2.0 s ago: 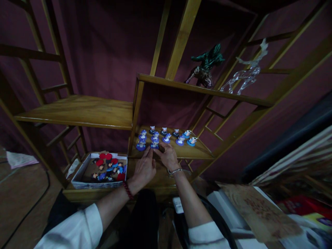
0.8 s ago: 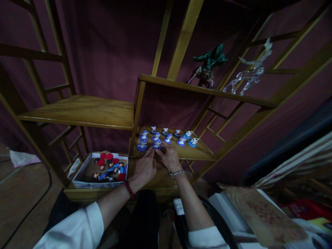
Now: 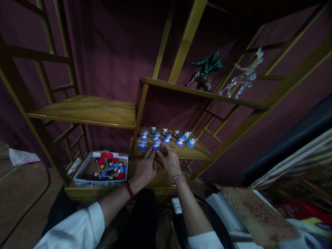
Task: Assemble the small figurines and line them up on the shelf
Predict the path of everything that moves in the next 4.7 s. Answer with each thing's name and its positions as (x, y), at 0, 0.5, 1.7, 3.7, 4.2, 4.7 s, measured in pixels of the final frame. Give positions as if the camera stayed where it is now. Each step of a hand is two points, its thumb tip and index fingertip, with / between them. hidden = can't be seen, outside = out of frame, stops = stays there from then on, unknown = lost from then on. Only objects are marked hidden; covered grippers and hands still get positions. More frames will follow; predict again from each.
left hand: (154, 162)/(156, 149) (151, 164)/(158, 160) (110, 177)/(114, 177) (102, 176)/(104, 174) (105, 172)/(107, 169) (111, 169)/(110, 169)
right hand: (159, 151)/(161, 143) (159, 159)/(158, 157) (117, 176)/(112, 175) (112, 177)/(109, 175) (110, 175)/(107, 173) (105, 176)/(106, 172)

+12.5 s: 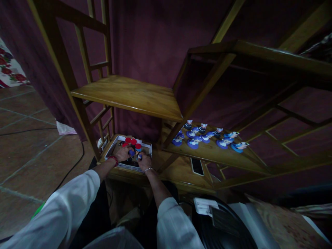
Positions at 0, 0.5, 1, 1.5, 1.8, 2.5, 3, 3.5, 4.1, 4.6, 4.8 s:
round purple figurine base: (131, 153) (130, 152) (130, 152) (132, 152) (134, 153) (135, 156) (136, 157) (137, 163) (137, 163) (136, 160) (136, 159)
left hand: (130, 155)/(134, 152) (130, 155)/(132, 152) (132, 154)/(133, 152) (135, 152)/(136, 152) (136, 153)/(137, 154) (133, 154)/(135, 157) (134, 156)/(137, 158) (135, 162)/(137, 164) (135, 163)/(136, 165) (135, 158)/(138, 159) (134, 157)/(138, 158)
right hand: (139, 159)/(138, 156) (142, 160)/(141, 155) (142, 157)/(142, 152) stops

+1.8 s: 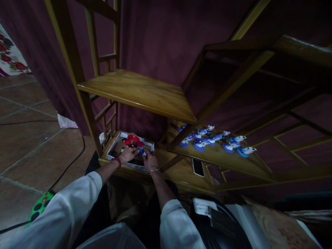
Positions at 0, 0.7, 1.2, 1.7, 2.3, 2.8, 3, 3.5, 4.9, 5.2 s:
round purple figurine base: (137, 151) (138, 154) (138, 155) (140, 161) (140, 162) (139, 158) (139, 157) (137, 150) hidden (136, 150)
left hand: (139, 151)/(139, 152) (136, 152)/(138, 155) (137, 154)/(139, 156) (138, 160)/(139, 163) (138, 161)/(139, 164) (138, 156)/(140, 157) (137, 155)/(140, 156) (133, 150)/(135, 148) unknown

